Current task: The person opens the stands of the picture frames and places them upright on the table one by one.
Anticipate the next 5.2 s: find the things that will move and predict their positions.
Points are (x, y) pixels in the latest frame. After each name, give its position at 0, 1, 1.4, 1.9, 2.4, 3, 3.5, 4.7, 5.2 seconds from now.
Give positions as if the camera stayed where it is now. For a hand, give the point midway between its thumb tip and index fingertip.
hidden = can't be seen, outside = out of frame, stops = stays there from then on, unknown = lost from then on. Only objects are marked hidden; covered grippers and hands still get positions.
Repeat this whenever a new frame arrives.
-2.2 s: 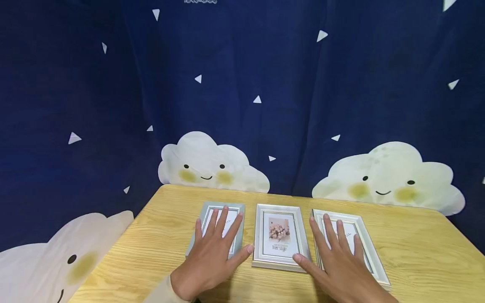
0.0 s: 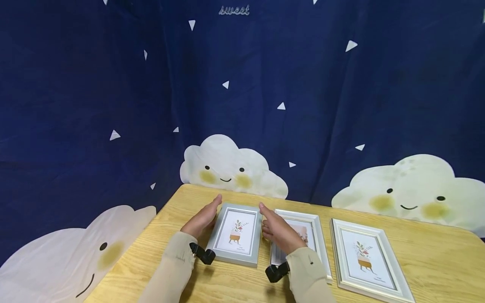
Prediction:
blue-gray picture frame with plant drawing: (236, 233) (237, 232) (236, 232) (236, 229) (236, 226) stops
left hand: (223, 199) (224, 200) (225, 198) (224, 195) (222, 188) (219, 184) stops
right hand: (261, 208) (268, 209) (268, 210) (269, 206) (270, 200) (272, 197) (272, 195) (270, 196) (269, 197)

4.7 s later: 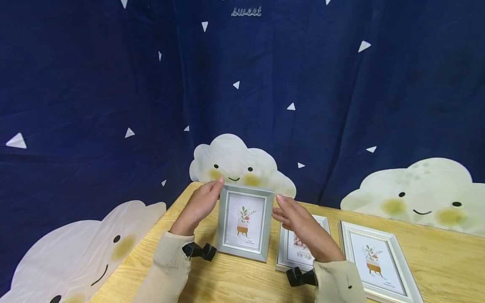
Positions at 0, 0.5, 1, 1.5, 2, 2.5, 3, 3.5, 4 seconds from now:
left hand: (226, 183) (226, 184) (225, 186) (225, 187) (225, 187) (227, 201) (224, 213) (224, 212) (225, 204)
right hand: (278, 196) (277, 197) (275, 200) (272, 214) (267, 224) (267, 224) (267, 224) (268, 219) (272, 210)

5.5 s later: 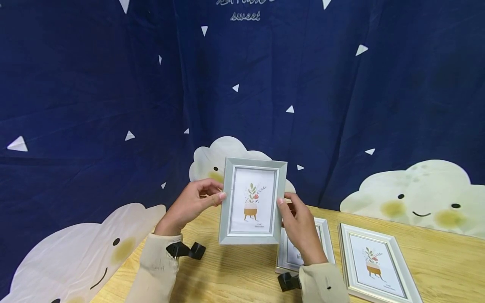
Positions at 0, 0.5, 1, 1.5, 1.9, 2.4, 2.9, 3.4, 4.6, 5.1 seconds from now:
blue-gray picture frame with plant drawing: (252, 201) (266, 204) (274, 209) (279, 214) (281, 214) (285, 213) stops
left hand: (228, 194) (243, 199) (259, 207) (270, 216) (272, 210) (260, 221) (268, 244) (269, 247) (243, 226) (241, 223)
right hand: (280, 197) (290, 194) (289, 197) (290, 197) (292, 198) (295, 198) stops

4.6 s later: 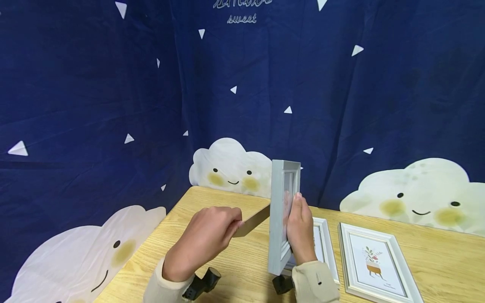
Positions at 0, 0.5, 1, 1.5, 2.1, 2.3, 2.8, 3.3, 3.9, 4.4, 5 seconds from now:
blue-gray picture frame with plant drawing: (285, 213) (285, 213) (284, 213) (283, 214) (276, 216) (269, 218) (262, 219) (252, 226) (244, 237) (243, 239) (241, 239)
left hand: (242, 227) (239, 223) (242, 226) (241, 226) (250, 201) (254, 204) (248, 210) (234, 224) (227, 233) (226, 236) (222, 237)
right hand: (295, 199) (295, 199) (294, 198) (294, 198) (289, 198) (284, 199) (277, 201) (267, 207) (260, 219) stops

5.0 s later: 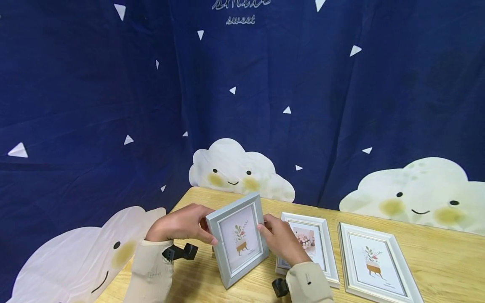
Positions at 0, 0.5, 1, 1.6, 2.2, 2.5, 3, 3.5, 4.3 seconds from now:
blue-gray picture frame with plant drawing: (240, 239) (239, 239) (238, 239) (238, 238) (238, 238) (239, 238) (239, 232) (239, 228) (237, 229)
left hand: (221, 237) (219, 236) (218, 217) (217, 211) (221, 211) (223, 211) (226, 204) (228, 200) (231, 197)
right hand: (259, 222) (258, 222) (259, 215) (261, 205) stops

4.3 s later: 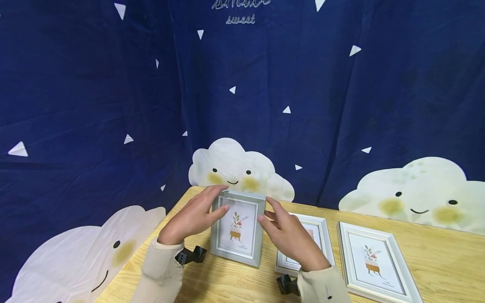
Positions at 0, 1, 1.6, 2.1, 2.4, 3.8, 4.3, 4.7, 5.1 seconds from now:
left hand: (231, 197) (233, 200) (269, 202) (313, 201) (310, 201) (292, 215) (293, 215) (294, 214) (295, 211)
right hand: (263, 205) (263, 207) (287, 204) (323, 201) (326, 205) (325, 222) (326, 222) (329, 221) (331, 217)

